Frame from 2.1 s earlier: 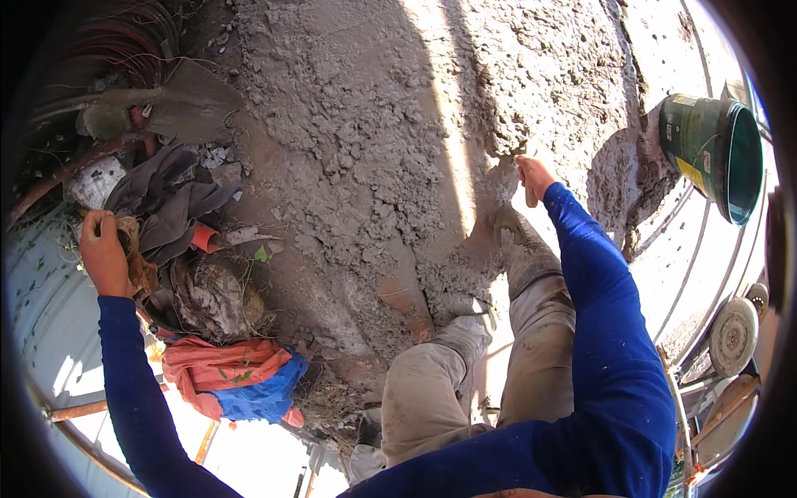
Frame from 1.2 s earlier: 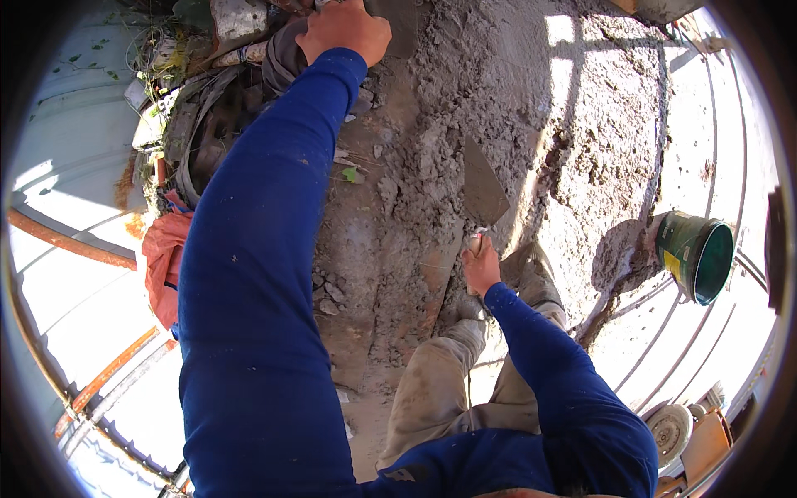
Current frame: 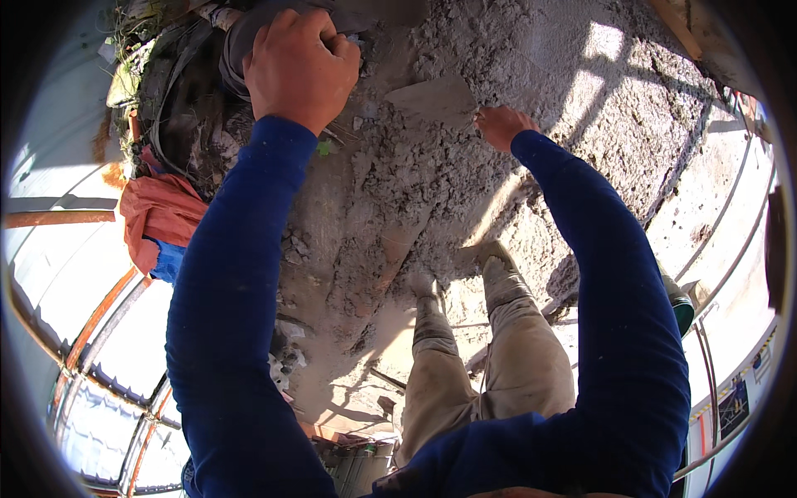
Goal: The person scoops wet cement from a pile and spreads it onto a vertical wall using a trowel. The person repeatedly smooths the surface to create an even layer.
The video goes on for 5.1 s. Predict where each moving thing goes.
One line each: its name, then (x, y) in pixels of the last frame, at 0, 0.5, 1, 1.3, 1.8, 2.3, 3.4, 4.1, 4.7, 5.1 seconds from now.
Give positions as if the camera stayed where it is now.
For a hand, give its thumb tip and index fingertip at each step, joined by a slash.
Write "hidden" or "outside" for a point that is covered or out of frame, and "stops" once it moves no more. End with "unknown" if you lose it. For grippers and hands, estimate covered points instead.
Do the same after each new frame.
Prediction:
pointed metal trowel: (446, 102) (447, 105) (450, 105) (422, 178) (455, 111) (455, 115) (535, 53) (422, 189) (457, 130) (411, 212)
left hand: (337, 40)/(326, 43) (344, 40)/(334, 40) (340, 42)/(331, 46) (339, 34)/(322, 47) (342, 32)/(322, 41) (334, 41)/(324, 40) (336, 43)/(325, 45) (327, 48)/(318, 49) (327, 36)/(316, 36) (325, 50)/(300, 18)
right hand: (478, 121)/(484, 120) (481, 131)/(483, 132) (472, 122)/(477, 133) (441, 197)/(445, 204) (483, 133)/(491, 133) (485, 136)/(493, 135) (525, 75)/(532, 73) (451, 210)/(455, 209) (482, 155)/(485, 157) (440, 235)/(448, 231)

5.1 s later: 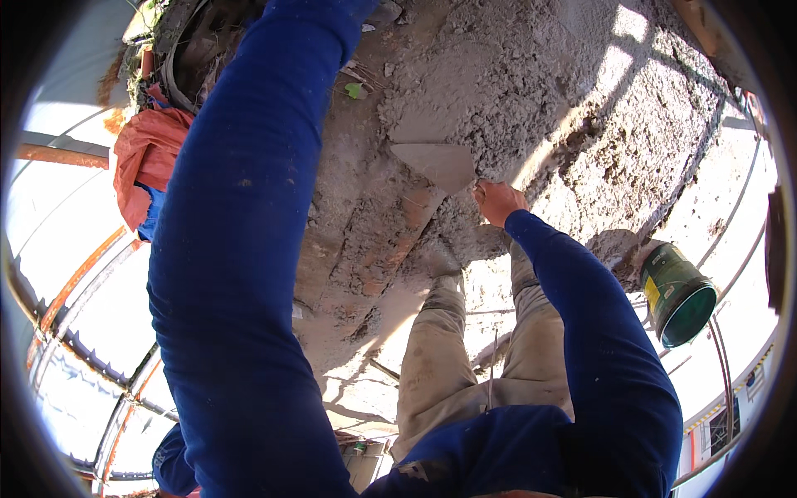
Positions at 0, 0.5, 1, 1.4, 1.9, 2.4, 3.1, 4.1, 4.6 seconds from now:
pointed metal trowel: (446, 167) (475, 69) (447, 105) (437, 152) (420, 160) (438, 154) (402, 118) (395, 154) (436, 150)
left hand: outside (445, 362)/(444, 349) (436, 366)/(433, 355) (440, 357)/(436, 348) (451, 355)/(446, 348) (451, 356)/(446, 348) (442, 359)/(439, 351) (442, 363)/(439, 354) (446, 357)/(443, 349)
right hand: (477, 194)/(484, 192) (487, 115)/(497, 101) (477, 152)/(483, 138) (467, 180)/(468, 168) (450, 194)/(453, 183) (457, 179)/(459, 193) (437, 147)/(438, 134) (437, 154)/(427, 148) (455, 188)/(462, 186)

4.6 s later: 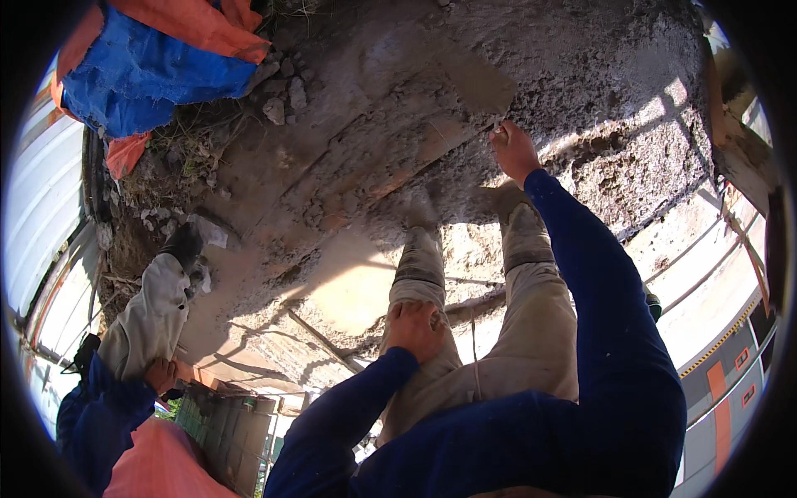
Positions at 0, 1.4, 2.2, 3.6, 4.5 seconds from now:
pointed metal trowel: (484, 87) (418, 124) (501, 71) (536, 51) (499, 73)
left hand: (441, 322)/(435, 312) (433, 325)/(429, 314) (448, 320)/(442, 313) (449, 308)/(444, 302) (454, 309)/(447, 302)
right hand: (491, 133)/(496, 134) (440, 148)/(450, 140) (526, 101)/(533, 97) (513, 79)/(517, 85) (522, 106)/(522, 96)

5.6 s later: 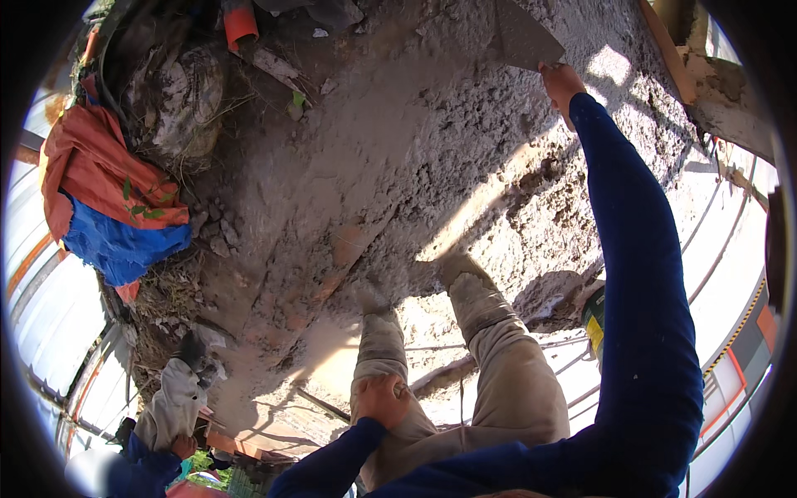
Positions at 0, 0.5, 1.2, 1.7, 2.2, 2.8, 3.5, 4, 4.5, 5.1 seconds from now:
pointed metal trowel: (527, 40) (397, 174) (528, 146) (403, 166) (355, 306) (347, 291) (368, 338) (370, 339) (520, 339) (550, 388)
left hand: (405, 392)/(399, 384) (410, 388)/(403, 381) (405, 392)/(398, 383) (388, 402)/(383, 393) (367, 400)/(364, 389) (338, 396)/(336, 387) (339, 414)/(339, 401) (318, 417)/(317, 409) (372, 424)/(368, 411) (367, 441)/(360, 427)
right hand: (531, 83)/(535, 71) (437, 196)/(443, 186) (527, 191)/(530, 196) (425, 209)/(436, 196) (376, 331)/(386, 317) (358, 326)/(374, 317) (373, 370)/(386, 357) (378, 377)/(391, 363) (501, 377)/(506, 368) (544, 407)/(542, 406)

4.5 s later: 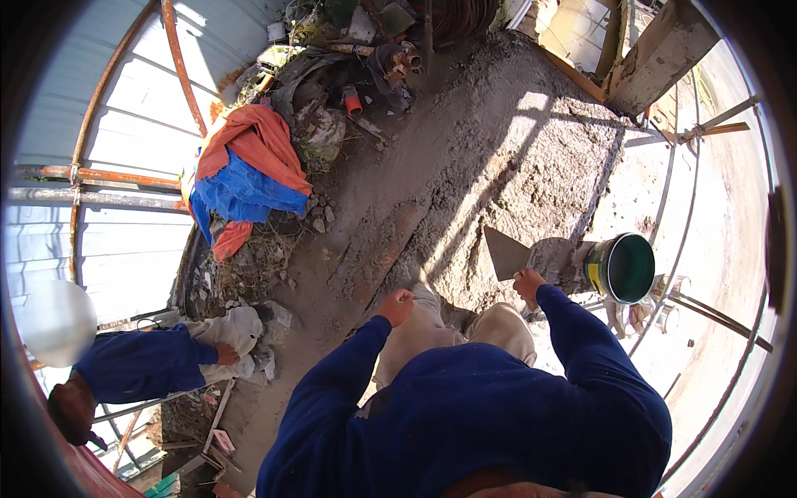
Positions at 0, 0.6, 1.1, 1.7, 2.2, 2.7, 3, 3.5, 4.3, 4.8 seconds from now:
pointed metal trowel: (507, 255) (539, 276) (537, 276) (524, 282) (524, 283) (517, 285) (515, 283) (514, 281) (507, 279) (506, 278)
left hand: (405, 305)/(403, 300) (401, 303)/(396, 297) (397, 298)/(395, 293) (378, 299)/(376, 293) (380, 306)/(379, 300) (381, 305)/(380, 300) (381, 302)/(379, 297) (383, 301)/(382, 296) (378, 293)/(378, 289) (380, 295)/(380, 290)
right hand: (506, 294)/(508, 289) (547, 302)/(546, 305) (543, 303)/(542, 304) (534, 306)/(535, 312) (534, 306)/(532, 309) (526, 309)/(526, 314) (524, 308)/(526, 309) (520, 306)/(522, 308) (513, 313)/(518, 307) unknown

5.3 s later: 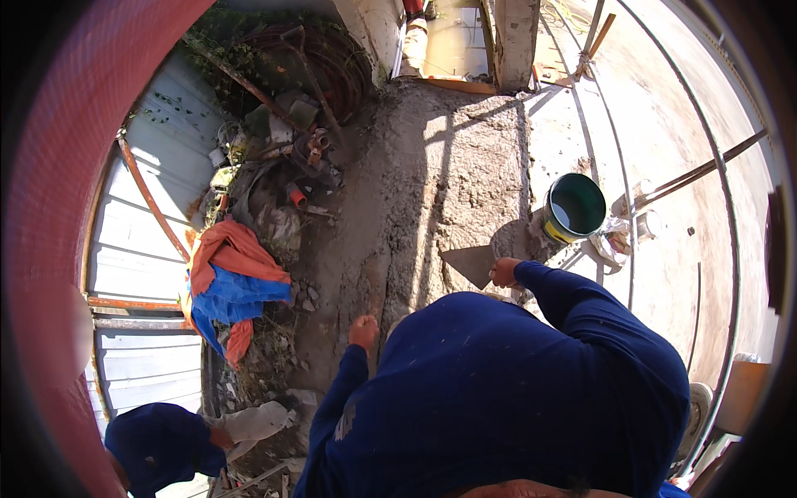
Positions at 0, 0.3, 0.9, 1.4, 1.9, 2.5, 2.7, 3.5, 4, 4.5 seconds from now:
pointed metal trowel: (473, 264) (474, 264) (469, 265) (450, 268) (390, 251) (375, 252) (374, 248) (368, 216) (399, 193) (380, 198)
left hand: (373, 320)/(374, 319) (373, 321)/(373, 319) (373, 322)/(372, 322) (372, 321)/(373, 322) (342, 314)/(343, 314) (343, 324)/(344, 326) (330, 325)/(333, 326) (328, 342)/(331, 341) (334, 357)/(338, 357) (327, 353)/(328, 352)
right hand: (493, 290)/(495, 286) (494, 285)/(495, 283) (490, 282)/(494, 281) (474, 277)/(478, 274) (418, 260)/(420, 254) (398, 259)/(400, 253) (398, 255)/(399, 248) (391, 227)/(392, 219) (421, 203)/(422, 201) (407, 206)/(407, 203)

